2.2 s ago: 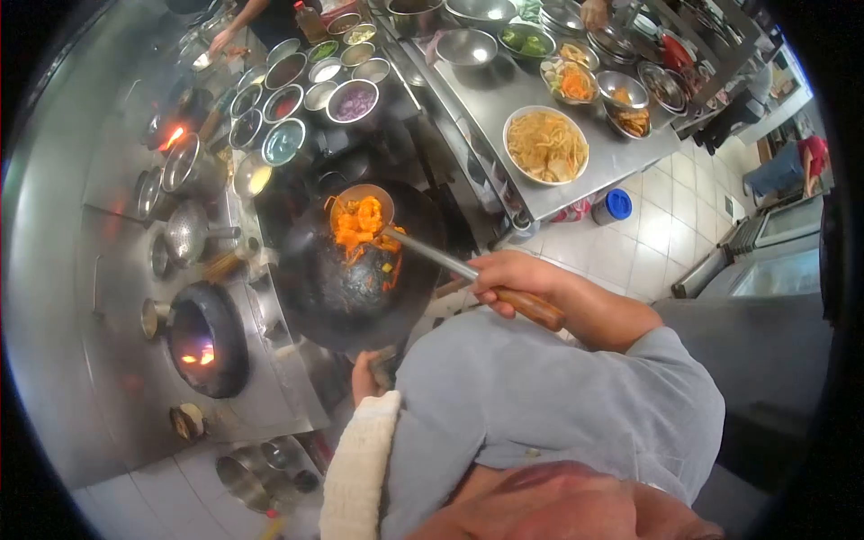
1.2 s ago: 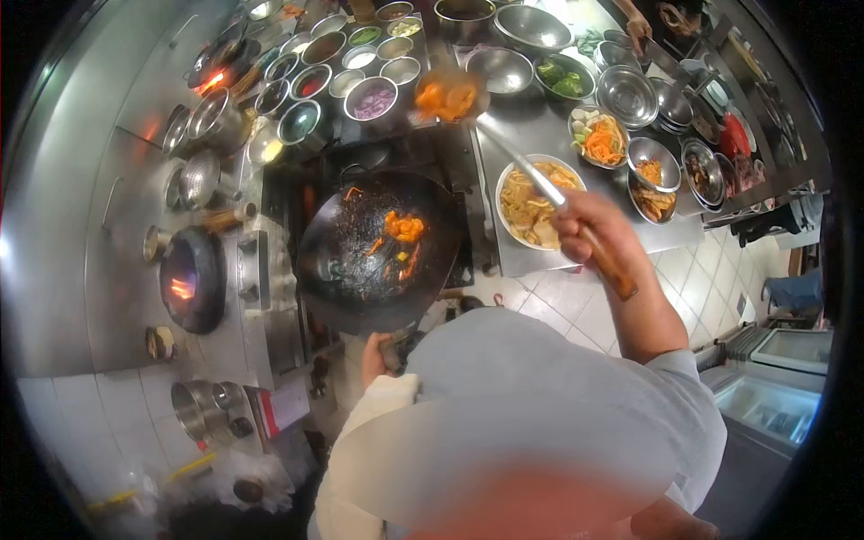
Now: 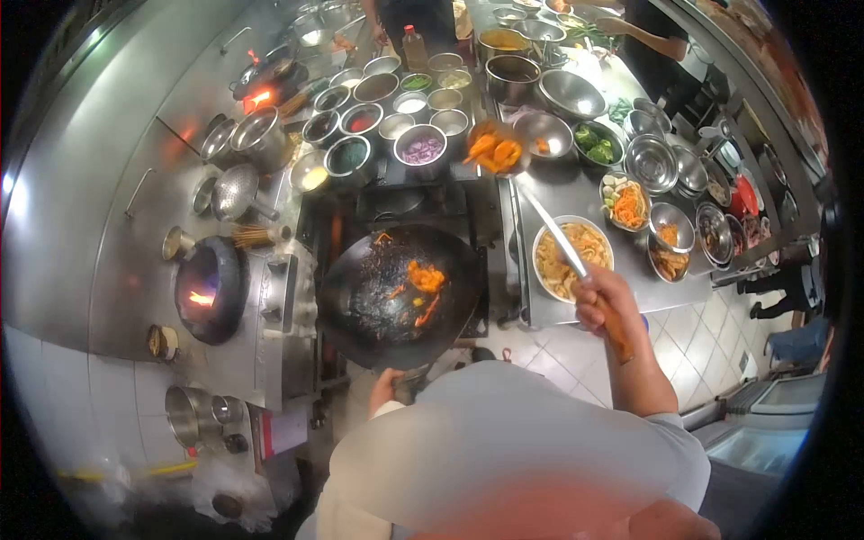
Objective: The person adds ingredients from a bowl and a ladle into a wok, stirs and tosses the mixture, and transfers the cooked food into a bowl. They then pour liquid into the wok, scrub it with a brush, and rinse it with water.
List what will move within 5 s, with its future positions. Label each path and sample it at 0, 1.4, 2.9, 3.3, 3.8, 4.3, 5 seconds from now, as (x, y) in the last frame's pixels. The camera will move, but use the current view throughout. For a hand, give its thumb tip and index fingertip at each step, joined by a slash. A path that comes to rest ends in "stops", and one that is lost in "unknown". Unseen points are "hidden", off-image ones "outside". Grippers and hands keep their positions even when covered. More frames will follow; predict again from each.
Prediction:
black wok: (400, 294) (391, 322) (399, 313) (400, 312) (397, 317) (386, 318) (364, 322)
steel ladle with wooden handle: (547, 221) (593, 279) (590, 264) (587, 264) (584, 266) (553, 290) (433, 326)
dark folded cloth: (409, 386) (385, 406) stops
left hand: (397, 371)/(405, 370) (379, 388)/(387, 393) (385, 377)/(392, 380) (383, 376)/(390, 380) (382, 377)/(390, 381) (375, 381)/(383, 385) (376, 382)/(383, 381)
right hand: (588, 275)/(566, 259) (612, 341)/(600, 313) (580, 326)/(600, 290) (578, 328)/(599, 294) (577, 329)/(596, 294) (561, 385)/(563, 352) (462, 358)/(457, 339)

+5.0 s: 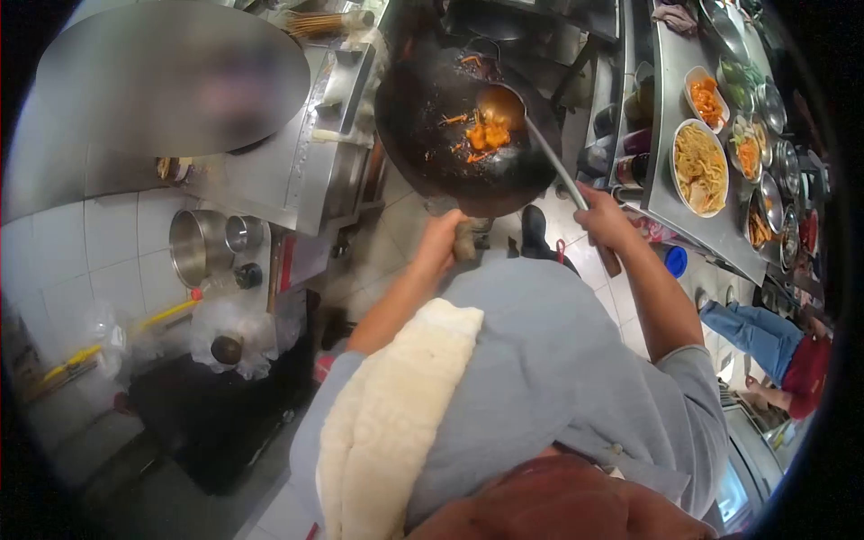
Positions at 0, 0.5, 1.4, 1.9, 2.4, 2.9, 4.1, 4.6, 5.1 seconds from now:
black wok: (467, 131) (470, 131) (538, 112) (528, 120) (526, 130) (524, 136) (484, 137) (465, 138) (469, 147)
steel ladle with wooden handle: (553, 162) (532, 199) (731, 180) (735, 184) (742, 194) (721, 183) (547, 158) (558, 164) (517, 200)
dark folded cloth: (467, 238) (465, 229) (489, 224) (488, 231) (484, 234) (478, 235) (480, 252) (469, 247) (468, 239)
left hand: (463, 211)/(470, 212) (458, 201)/(465, 203) (495, 194)/(509, 200) (493, 201)/(504, 206) (488, 204)/(497, 209) (484, 207)/(495, 210) (472, 228)/(482, 228) (460, 219)/(471, 222) (460, 208)/(469, 211)
right hand: (580, 213)/(574, 188) (579, 236)/(576, 238) (712, 234)/(722, 206) (713, 243)/(732, 216) (716, 253)/(736, 230) (700, 251)/(720, 223) (591, 210)/(583, 170) (624, 219)/(601, 181) (557, 231)/(551, 228)

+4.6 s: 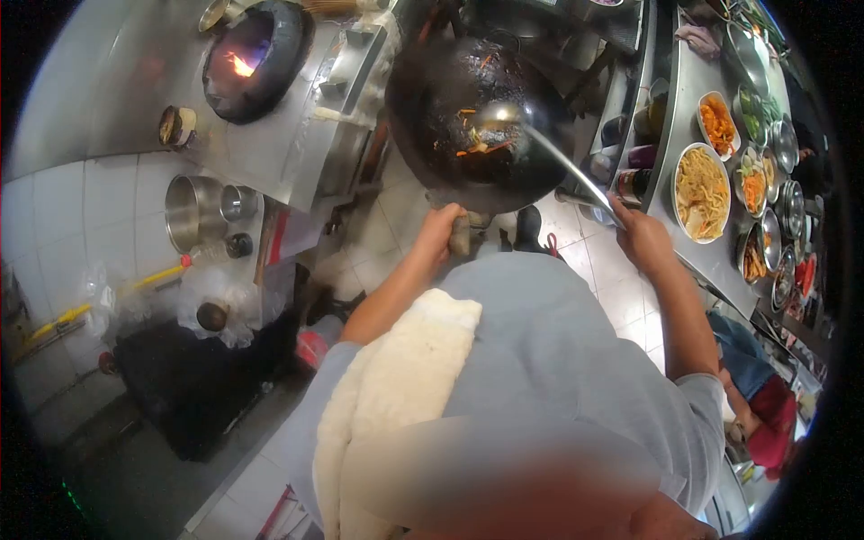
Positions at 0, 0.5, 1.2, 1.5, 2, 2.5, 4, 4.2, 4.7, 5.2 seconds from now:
black wok: (478, 126) (480, 135) (461, 144) (459, 151) (471, 148) (484, 143) (508, 83) (429, 37) (237, 44) (230, 29)
steel ladle with wooden handle: (567, 165) (521, 193) (511, 187) (504, 202) (532, 182) (581, 179) (738, 187) (637, 58) outside outside
dark folded cloth: (466, 234) (466, 226) (458, 240) (453, 249) (463, 249) (467, 250) (488, 236) (458, 198) (292, 59) (290, 43)
left hand: (461, 205)/(472, 210) (463, 194)/(471, 198) (450, 209)/(458, 214) (443, 222)/(450, 224) (456, 220)/(465, 224) (456, 221)/(463, 224) (461, 206)/(479, 207) (432, 169)/(456, 160) (271, 54)/(276, 52) (266, 45)/(275, 45)
right hand: (624, 230)/(607, 189) (557, 230)/(551, 226) (547, 217)/(537, 199) (561, 241)/(548, 235) (558, 213)/(552, 186) (630, 268)/(610, 232) (723, 270)/(716, 234) (678, 164)/(655, 136) outside outside

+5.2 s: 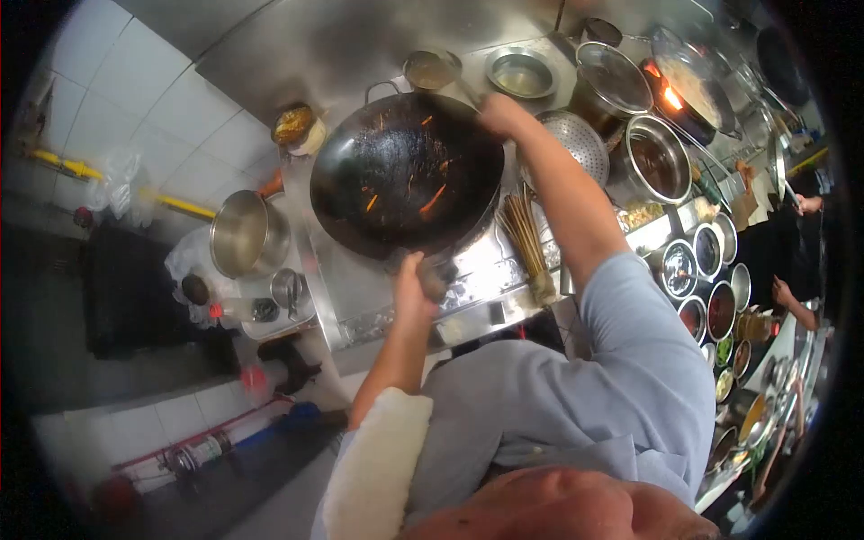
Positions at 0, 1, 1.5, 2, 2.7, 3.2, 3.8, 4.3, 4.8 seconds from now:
steel ladle with wooden handle: (467, 92) (565, 113) (557, 80) (564, 84) (548, 74) (563, 129) (549, 99) (556, 90) (536, 95)
dark folded cloth: (435, 275) (434, 274) (435, 290) (411, 352) (422, 352) (438, 270) (424, 328) (412, 346) (411, 359)
left hand: (417, 248)/(424, 250) (420, 245)/(428, 248) (420, 257)/(430, 260) (394, 331)/(402, 329) (415, 344)/(409, 338) (411, 246)/(423, 241) (423, 319)/(413, 308) (407, 342)/(401, 332) (407, 352)/(398, 344)
right hand: (478, 116)/(479, 114) (610, 134)/(600, 133) (577, 156)/(581, 114) (575, 170)/(584, 129) (547, 70)/(548, 73) (614, 149)/(600, 150) (557, 130)/(558, 120) (576, 87)/(577, 93) (537, 92)/(542, 95)

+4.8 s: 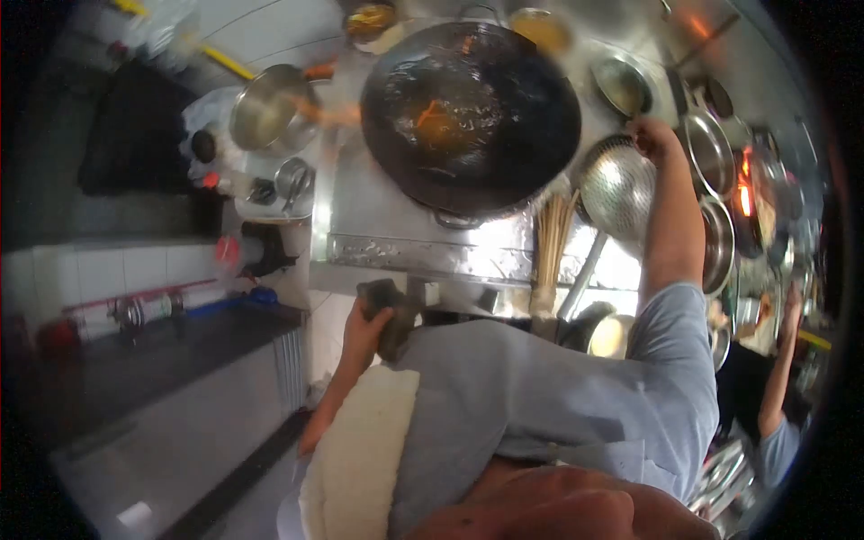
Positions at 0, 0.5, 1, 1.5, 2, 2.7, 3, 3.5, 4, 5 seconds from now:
steel ladle with wooden handle: (635, 119) (651, 49) (634, 112) (649, 135) (580, 207) (641, 114) (647, 123) (650, 192) (456, 215) (380, 172)
dark folded cloth: (389, 315) (370, 300) (365, 340) (375, 278) (367, 279) (372, 280) (379, 277) (363, 284) stops
bamboo wok brush: (549, 254) (549, 254) (549, 254) (549, 254) (549, 254) (549, 254) (549, 254) (549, 254) (549, 254) (495, 119)
left hand: (388, 304)/(382, 290) (371, 296)/(367, 282) (362, 338)/(357, 326) (366, 279)/(358, 262) (360, 286)/(346, 267) (375, 300)/(361, 281) (383, 279)/(371, 262) (475, 269)/(485, 236) (439, 261)/(454, 257) (310, 214)/(326, 177)
right hand: (637, 117)/(640, 123) (674, 66)/(676, 73) (641, 111)/(641, 116) (689, 172)/(676, 165) (588, 293)/(597, 258) (649, 116)/(650, 121) (665, 126)/(662, 131) (680, 248)/(674, 246) (434, 265)/(440, 257) (533, 137)/(535, 123)

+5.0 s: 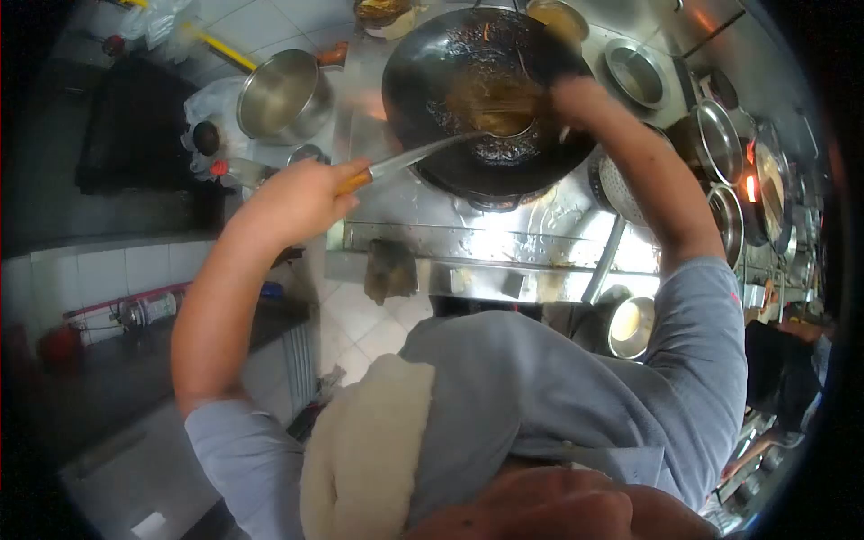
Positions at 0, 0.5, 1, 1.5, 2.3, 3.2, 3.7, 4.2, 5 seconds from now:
steel ladle with wooden handle: (421, 153) (420, 148) (414, 149) (421, 155) (420, 149) (424, 154) (396, 148) (340, 216) (351, 187)
bamboo wok brush: (520, 104) (510, 91) (514, 102) (506, 82) (535, 102) (582, 87) (568, 26) (518, 108) (517, 116)
left hand: (346, 196)/(361, 158) (360, 192)/(368, 158) (346, 192)/(365, 161) (345, 200)/(363, 163) (340, 196)/(367, 159) (392, 239)/(378, 235) (407, 248)/(394, 245) (357, 286)/(354, 289) (385, 266)/(361, 252)
right hand: (561, 122)/(561, 109) (540, 93)/(541, 92) (552, 110)/(554, 103) (538, 103)/(535, 93) (576, 115)/(577, 108) (619, 123)/(606, 86) (589, 97)/(606, 52) (542, 121)/(544, 112) (538, 134)/(540, 131)

